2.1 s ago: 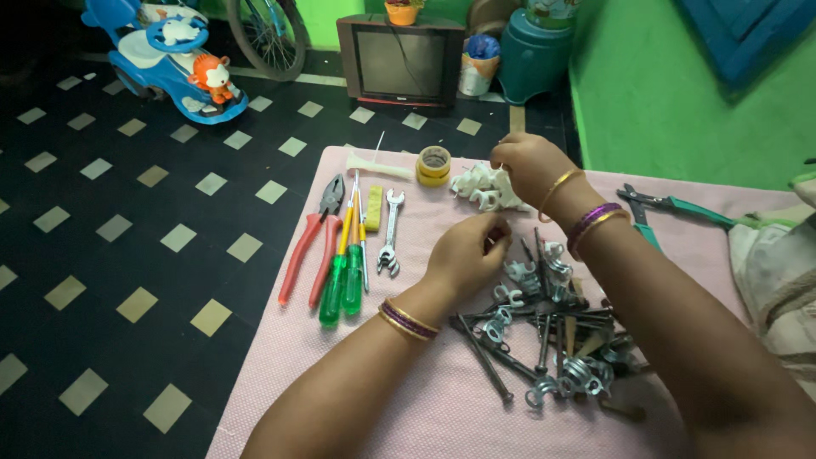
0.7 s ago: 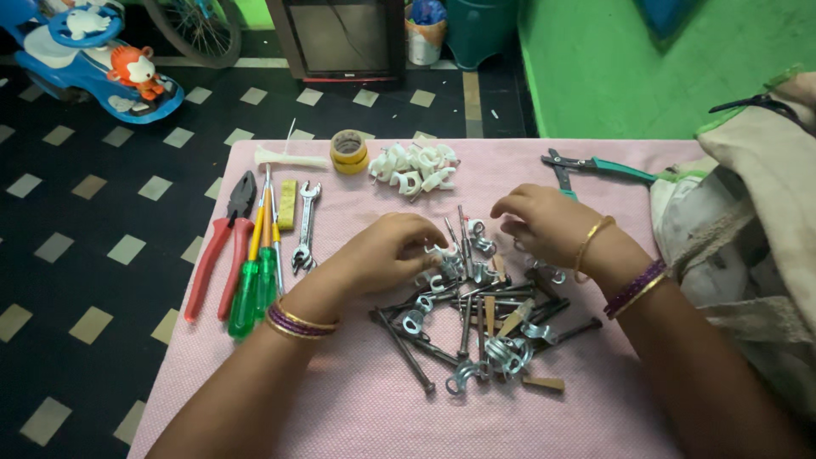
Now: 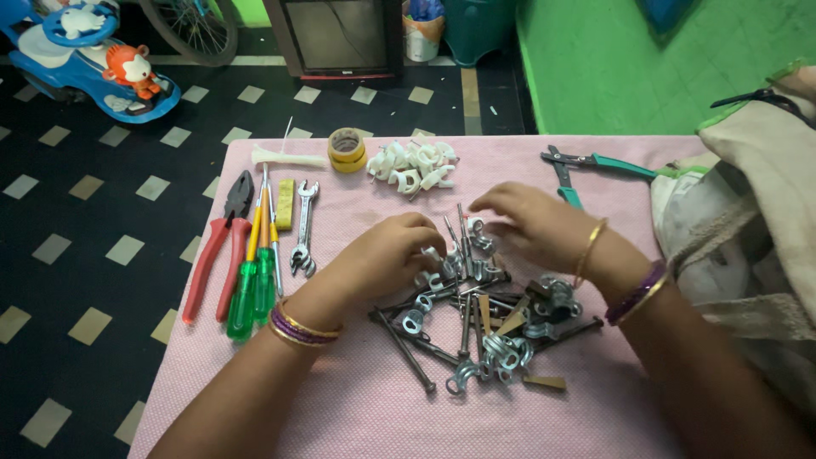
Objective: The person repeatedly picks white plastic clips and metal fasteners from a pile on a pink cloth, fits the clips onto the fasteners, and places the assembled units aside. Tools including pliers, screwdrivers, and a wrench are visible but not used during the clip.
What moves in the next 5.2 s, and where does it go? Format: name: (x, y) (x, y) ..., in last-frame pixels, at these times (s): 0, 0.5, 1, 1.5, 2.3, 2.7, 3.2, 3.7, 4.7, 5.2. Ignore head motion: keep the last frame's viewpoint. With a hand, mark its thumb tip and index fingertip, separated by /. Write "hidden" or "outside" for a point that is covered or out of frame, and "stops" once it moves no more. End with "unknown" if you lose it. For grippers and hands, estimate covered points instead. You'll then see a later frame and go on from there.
small white cable clip: hidden (472, 228) (464, 226) (456, 224) (475, 197) (506, 170) (484, 163) stops
silver metal saddle clamp: (481, 238) (512, 267) hidden hidden (519, 253) stops
left hand: (438, 265)/(444, 253) (437, 253)/(436, 238) (434, 229)/(434, 220) (443, 233)/(444, 225) (444, 241)/(444, 230) (442, 235)/(442, 228) (441, 233)/(440, 229) (439, 226)/(436, 220) (446, 255)/(455, 252) (440, 260)/(448, 252)
right hand: (488, 227)/(472, 212) (490, 244)/(486, 238) (472, 238)/(468, 226) (454, 235)/(442, 217) (486, 199)/(484, 195) (498, 178)/(494, 172) (485, 156)/(476, 148) (491, 171)/(482, 147) (510, 141)/(517, 135) (509, 151)/(511, 146)

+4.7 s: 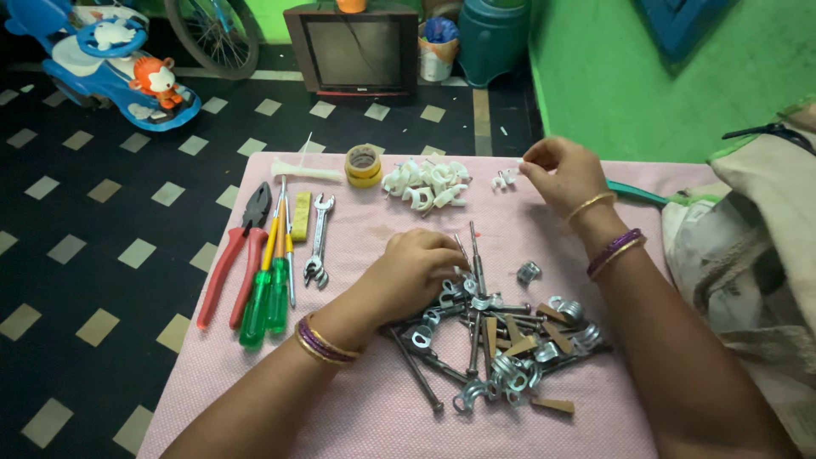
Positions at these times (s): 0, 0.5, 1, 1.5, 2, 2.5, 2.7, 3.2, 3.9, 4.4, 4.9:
small white cable clip: hidden hidden hidden (442, 267) (447, 246) (453, 223) (481, 206) (534, 173) (499, 203) stops
small white cable clip: (430, 296) (430, 296) (430, 296) (430, 296) (427, 297) (424, 261) (420, 243) (439, 259) (443, 237) (446, 221) (514, 184)
left hand: (455, 272)/(464, 270) (448, 277)/(456, 270) (447, 273)/(452, 265) (430, 249)/(430, 240) (425, 306)/(427, 290) (430, 271)/(422, 253) (425, 253)/(417, 241) (442, 264)/(440, 256) (443, 247)/(440, 233) (437, 231)/(436, 221) (444, 252)/(440, 243)
right hand: (520, 164)/(527, 158) (519, 174)/(520, 168) (518, 167)/(521, 162) (447, 259)/(441, 241) (446, 261)/(443, 250) (459, 229)/(450, 213) (482, 195)/(476, 182) (536, 167)/(542, 164) (500, 174)/(497, 162) (462, 225)/(454, 204) (502, 198)/(500, 179)

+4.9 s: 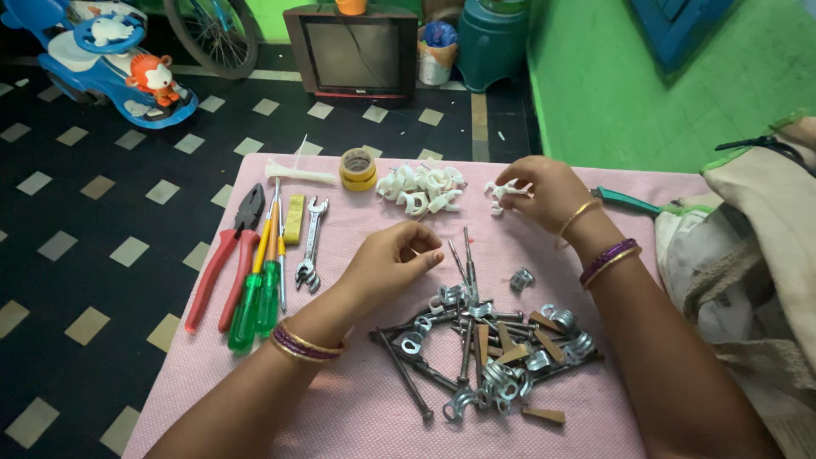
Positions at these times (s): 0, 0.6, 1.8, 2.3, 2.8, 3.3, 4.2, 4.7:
small white cable clip: (436, 302) (436, 302) (439, 234) (513, 174) (504, 192) (502, 195) stops
left hand: (441, 257)/(437, 248) (439, 275)/(438, 265) (426, 229)/(423, 220) (454, 274)/(448, 263) (454, 277)/(448, 267) (437, 258)/(442, 247) (429, 256)/(438, 233) (428, 256)/(437, 235)
right hand: (501, 203)/(498, 184) (489, 213)/(486, 183) (437, 246)/(430, 227) (512, 175)/(516, 165) (499, 181)/(502, 170) (484, 207)/(487, 202) (459, 291)/(451, 298) (448, 313)/(429, 280)

